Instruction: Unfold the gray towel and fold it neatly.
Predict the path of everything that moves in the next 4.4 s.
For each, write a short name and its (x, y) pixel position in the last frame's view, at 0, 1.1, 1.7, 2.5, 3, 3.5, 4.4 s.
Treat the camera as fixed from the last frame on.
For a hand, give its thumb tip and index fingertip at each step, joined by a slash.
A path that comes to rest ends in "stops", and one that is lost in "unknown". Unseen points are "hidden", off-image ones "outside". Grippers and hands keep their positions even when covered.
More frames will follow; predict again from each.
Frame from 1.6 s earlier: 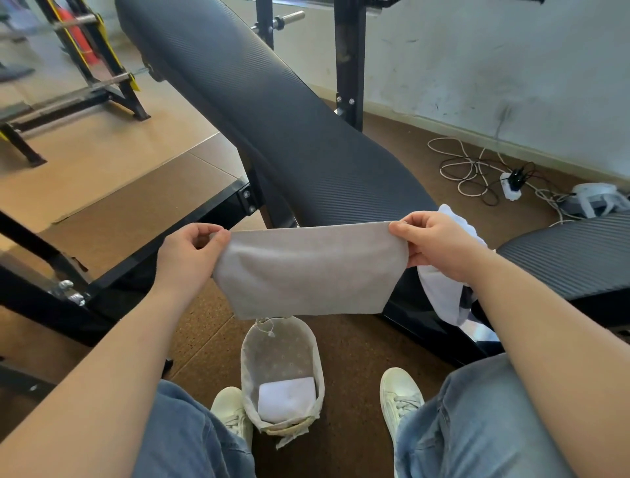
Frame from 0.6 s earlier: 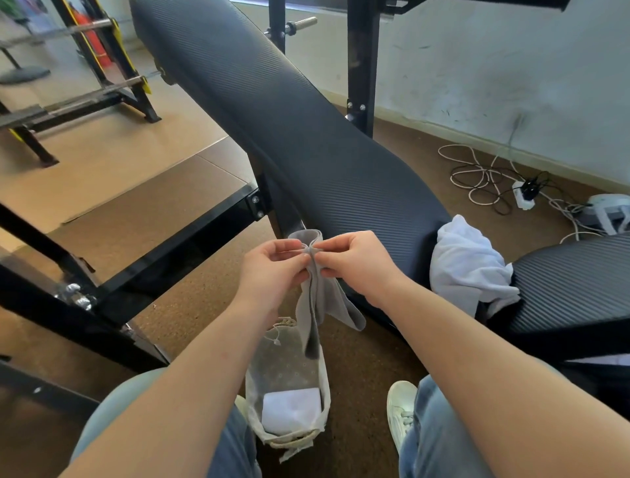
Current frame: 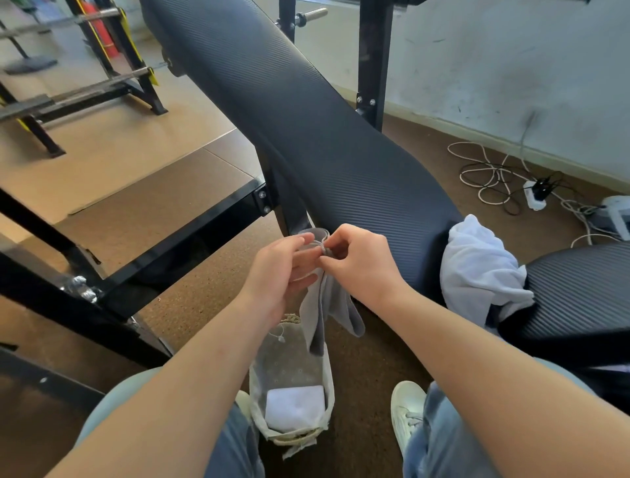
gray towel: (324, 301) (312, 310) (317, 286) (324, 293) (320, 268) (316, 281) (320, 281)
left hand: (304, 238)/(316, 234) (271, 259)/(284, 255) (267, 249)/(286, 253) (284, 246)/(280, 244) (290, 271)/(289, 233) (288, 254)/(285, 250) (272, 238)/(289, 240)
right hand: (319, 253)/(323, 244) (348, 268)/(338, 259) (349, 248)/(346, 247) (363, 243)/(353, 242) (355, 269)/(347, 241) (354, 253)/(351, 248) (356, 252)/(342, 251)

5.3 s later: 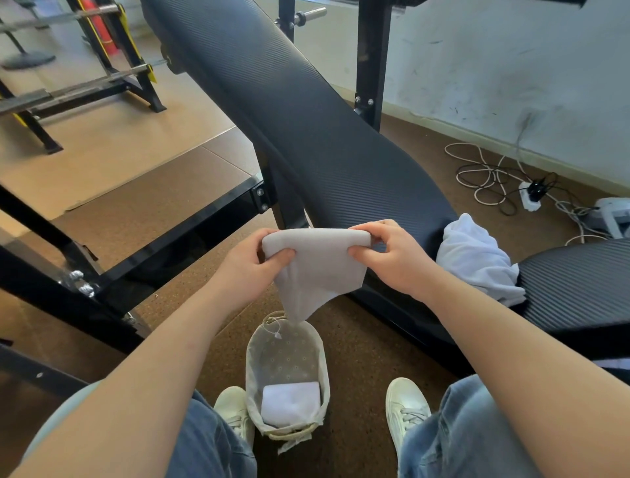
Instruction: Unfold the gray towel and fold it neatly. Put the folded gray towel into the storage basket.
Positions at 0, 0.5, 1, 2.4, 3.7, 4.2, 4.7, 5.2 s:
gray towel: (315, 266) (316, 271) (316, 258) (316, 278) (273, 331) (272, 343) (282, 353) (290, 368)
left hand: (293, 246)/(288, 233) (281, 236)/(280, 225) (301, 280)/(285, 226) (299, 284)/(292, 246) (268, 360)/(266, 299) (260, 354)/(268, 321) (257, 347)/(261, 338) (274, 363)/(275, 351)
right hand: (350, 244)/(344, 231) (354, 236)/(357, 215) (347, 267)/(341, 227) (332, 274)/(333, 248) (271, 336)/(273, 290) (274, 335)/(272, 312) (292, 347)/(289, 328) (294, 364)/(292, 348)

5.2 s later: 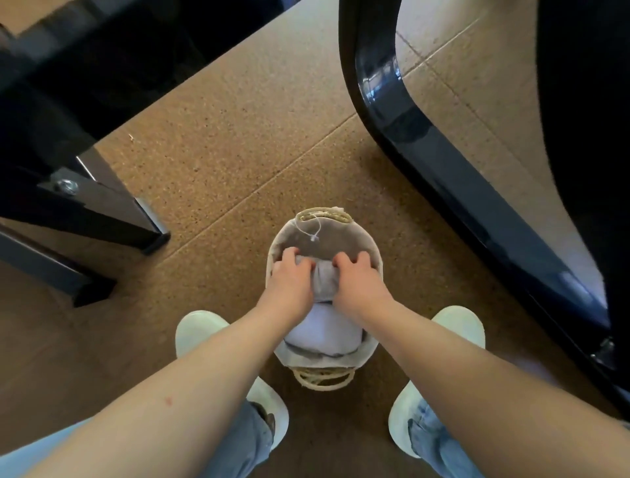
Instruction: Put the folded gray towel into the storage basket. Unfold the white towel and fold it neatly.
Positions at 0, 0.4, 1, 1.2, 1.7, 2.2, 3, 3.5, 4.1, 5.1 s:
left hand: (308, 281)/(309, 261) (304, 300)/(310, 278) (317, 316)/(314, 278) (318, 323)/(315, 278) (308, 321)/(311, 285) (347, 339)/(358, 282) outside outside outside outside
right hand: (336, 288)/(334, 263) (339, 299)/(334, 279) (330, 338)/(325, 281) (324, 335)/(324, 280) (348, 338)/(330, 284) (391, 342)/(378, 273) outside outside outside outside

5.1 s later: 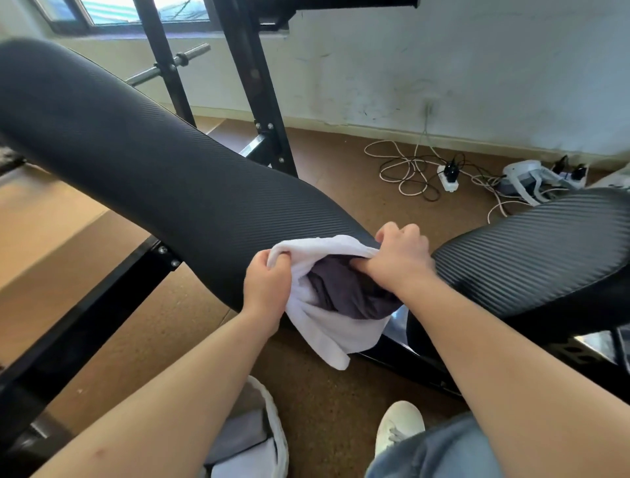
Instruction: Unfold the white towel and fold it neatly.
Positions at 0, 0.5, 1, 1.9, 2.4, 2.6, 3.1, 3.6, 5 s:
white towel: (315, 296) (335, 298) (326, 301) (329, 295) (299, 283) (302, 289) (245, 309) (233, 284) (204, 311)
dark purple towel: (349, 289) (362, 279) (351, 276) (370, 261) (365, 266) (309, 363) stops
left hand: (285, 252)/(292, 262) (321, 251)/(332, 256) (322, 266)/(286, 224) (323, 303)/(320, 271) (258, 258)/(274, 231) (257, 269)/(277, 227) (196, 272)/(197, 235) (123, 258)/(130, 244) (137, 243)/(141, 242)
right hand: (351, 259)/(379, 239) (338, 280)/(348, 267) (343, 297)/(344, 250) (376, 294)/(361, 255) (348, 295)/(360, 253) (319, 257)/(327, 217) (248, 240)/(245, 242) (197, 246)/(202, 246) (129, 237)/(122, 221)

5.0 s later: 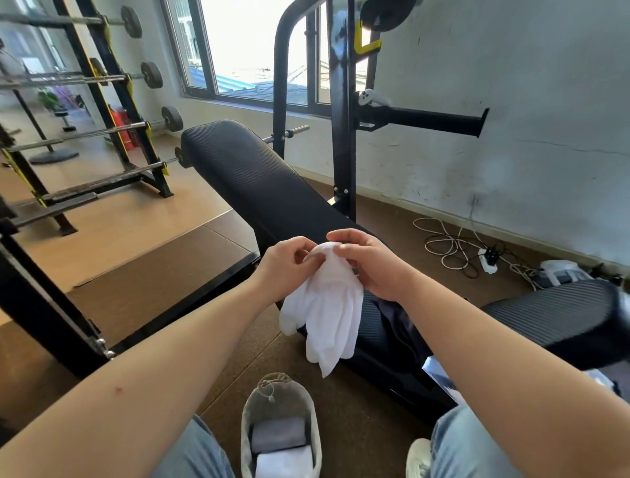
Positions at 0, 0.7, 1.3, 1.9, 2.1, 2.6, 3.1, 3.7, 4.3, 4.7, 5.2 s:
white towel: (325, 304) (303, 306) (320, 293) (295, 280) (297, 264) (308, 249) (312, 244) (310, 237) (311, 230) (306, 223) (305, 221)
left hand: (323, 251)/(320, 252) (296, 242)/(301, 237) (233, 235)/(240, 234) (174, 211)/(180, 207) (173, 179)/(171, 174) (232, 158)/(234, 155) (267, 158)/(268, 158) (288, 187)/(271, 169) (284, 177)/(277, 164) (263, 196)/(260, 183) (219, 180)/(223, 179)
right hand: (330, 247)/(324, 239) (350, 246)/(342, 252) (404, 264)/(393, 267) (414, 241)/(403, 244) (399, 241)/(394, 243) (390, 250)/(384, 245) (391, 245)/(385, 243) (344, 242)/(356, 228) (348, 239)/(366, 229) (309, 242)/(317, 222) (284, 223)/(289, 203)

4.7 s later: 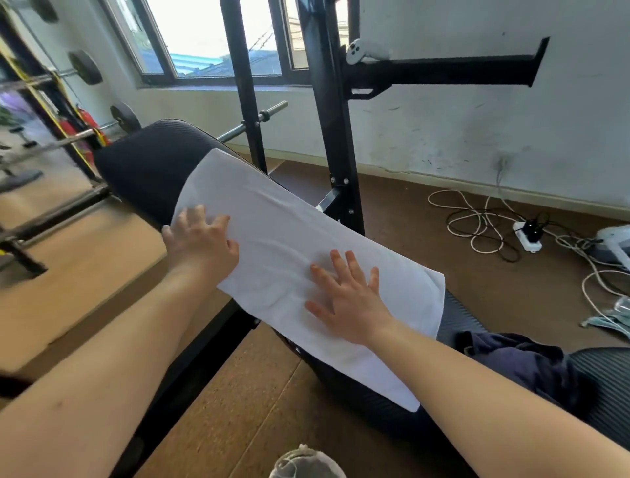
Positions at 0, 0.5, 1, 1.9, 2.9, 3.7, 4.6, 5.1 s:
white towel: (300, 266) (297, 266) (266, 270) (276, 260) (280, 251) (291, 253) (301, 263) (289, 256)
left hand: (228, 237)/(221, 215) (152, 228)/(159, 225) (177, 219)/(166, 195) (164, 194)/(171, 187) (237, 236)/(230, 215) (365, 381)/(369, 371) (409, 388)/(405, 387) (392, 340)/(388, 326)
right hand: (309, 298)/(316, 260) (267, 278)/(269, 241) (209, 202)/(213, 180) (217, 164)/(220, 129) (306, 262)/(317, 232) (419, 306)/(422, 282) (434, 310)/(430, 287) (439, 276)/(430, 267)

